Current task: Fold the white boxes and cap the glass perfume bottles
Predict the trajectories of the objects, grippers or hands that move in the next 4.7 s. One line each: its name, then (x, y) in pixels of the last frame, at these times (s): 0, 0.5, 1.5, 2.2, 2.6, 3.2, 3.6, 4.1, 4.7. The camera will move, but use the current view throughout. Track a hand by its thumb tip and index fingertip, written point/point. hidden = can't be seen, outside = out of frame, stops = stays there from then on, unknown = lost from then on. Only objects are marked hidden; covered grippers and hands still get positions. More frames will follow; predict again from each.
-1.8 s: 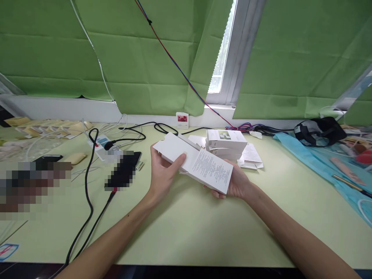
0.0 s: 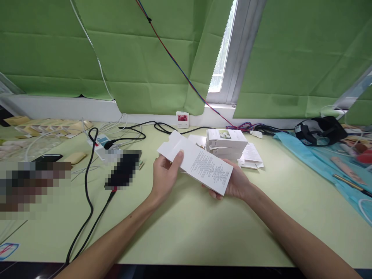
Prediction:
white printed perfume box: (199, 164) (202, 166) (205, 169) (206, 169) (206, 170) (205, 169) (204, 171) (204, 176) (204, 180)
left hand: (183, 152)/(183, 151) (188, 154)/(186, 148) (191, 159)/(194, 152) (191, 160)/(193, 151) (192, 160)/(194, 152) (187, 157)/(189, 151) (183, 157)/(185, 150) (182, 159)/(185, 152) (183, 159)/(185, 156)
right hand: (214, 161)/(200, 169) (214, 161)/(200, 169) (214, 160)/(200, 167) (214, 161)/(203, 165) (213, 161)/(203, 165) (213, 160)/(206, 165) (213, 159)/(204, 166) (214, 177)/(196, 170) (215, 181)/(194, 171)

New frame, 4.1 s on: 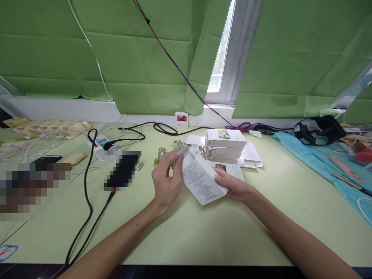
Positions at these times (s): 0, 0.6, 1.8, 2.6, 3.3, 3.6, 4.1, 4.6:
left hand: (181, 159)/(184, 153) (182, 160)/(184, 157) (184, 163)/(189, 158) (186, 164)/(189, 159) (187, 166)/(192, 161) (188, 166)/(193, 162) (195, 170)/(196, 165) (199, 173)/(200, 165)
right hand: (213, 177)/(196, 170) (214, 181)/(194, 171) (214, 184)/(193, 171) (214, 184)/(193, 170) (214, 183)/(194, 172) (213, 183)/(194, 171) (211, 192)/(193, 166) (203, 199)/(196, 164)

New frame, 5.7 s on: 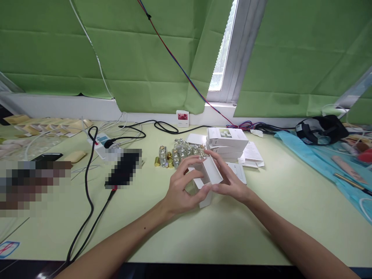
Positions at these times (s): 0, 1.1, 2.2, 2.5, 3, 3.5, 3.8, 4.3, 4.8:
white printed perfume box: (206, 180) (208, 177) (209, 165) (219, 166) (223, 169) (224, 166) (231, 166) stops
left hand: (208, 183)/(207, 181) (212, 186)/(209, 179) (199, 171)/(197, 163) (210, 179)/(211, 173) (210, 182)/(208, 185) (197, 175)/(194, 193) (191, 157)/(187, 171) (189, 136)/(194, 129) (200, 140)/(199, 137)
right hand: (210, 187)/(204, 151) (211, 179)/(205, 151) (212, 179)/(211, 143) (224, 179)/(215, 152) (230, 180)/(218, 164) (215, 174)/(210, 169) (210, 180)/(209, 186) (202, 189)/(208, 199) (202, 189)/(209, 200)

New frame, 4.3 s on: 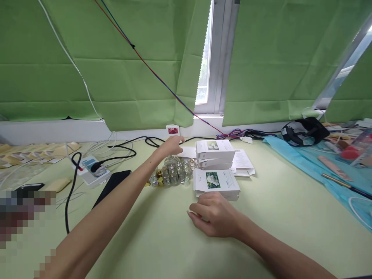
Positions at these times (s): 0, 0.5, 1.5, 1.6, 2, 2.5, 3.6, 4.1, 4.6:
plain white cardboard box insert: (188, 152) (190, 150) (183, 128) (183, 130) (174, 175) (190, 203) (190, 205) (191, 206) (191, 208)
left hand: (180, 151)/(184, 144) (192, 153)/(191, 150) (179, 136)/(183, 130) (179, 138)/(183, 130) (173, 181)/(173, 160) (195, 215)/(190, 182) (200, 220)/(191, 178) (198, 220)/(191, 179) (204, 229)/(193, 179)
right hand: (192, 211)/(200, 221) (192, 211)/(201, 221) (192, 212)/(201, 223) (192, 213)/(201, 224) (191, 214)/(186, 213) (186, 221)/(196, 178) (186, 226)/(192, 179) (186, 225)/(194, 179) (186, 242)/(197, 178)

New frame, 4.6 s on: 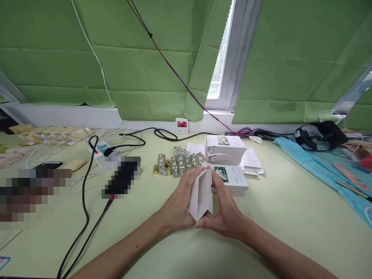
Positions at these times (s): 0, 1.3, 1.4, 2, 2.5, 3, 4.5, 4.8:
plain white cardboard box insert: (201, 195) (207, 189) (208, 189) (207, 192) (208, 193) (209, 195) (205, 195) (204, 195)
left hand: (211, 218)/(203, 168) (205, 214)/(196, 166) (205, 212)/(196, 165) (206, 212)/(200, 170) (208, 212)/(199, 170) (208, 211)/(200, 170) (201, 195)/(196, 171) (201, 194)/(193, 175)
right hand: (195, 226)/(209, 168) (210, 207)/(216, 168) (211, 206)/(217, 168) (207, 221)/(212, 168) (197, 220)/(209, 171) (199, 213)/(206, 176) (202, 208)/(209, 182) (203, 210)/(212, 184)

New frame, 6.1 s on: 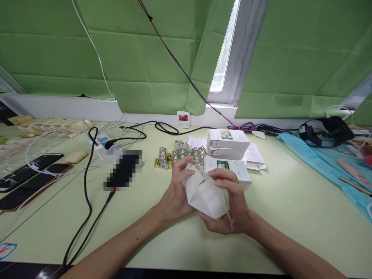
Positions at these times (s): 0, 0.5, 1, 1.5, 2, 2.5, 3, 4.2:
left hand: (206, 196)/(198, 174) (206, 197)/(200, 175) (207, 198)/(202, 176) (207, 200)/(201, 176) (209, 202)/(203, 177) (209, 203)/(206, 175) (207, 204)/(208, 173) (208, 206)/(212, 174)
right hand: (203, 212)/(216, 184) (203, 214)/(214, 185) (203, 214)/(210, 186) (203, 214)/(211, 186) (203, 214)/(210, 185) (203, 214)/(210, 185) (203, 213)/(211, 183) (202, 213)/(209, 178)

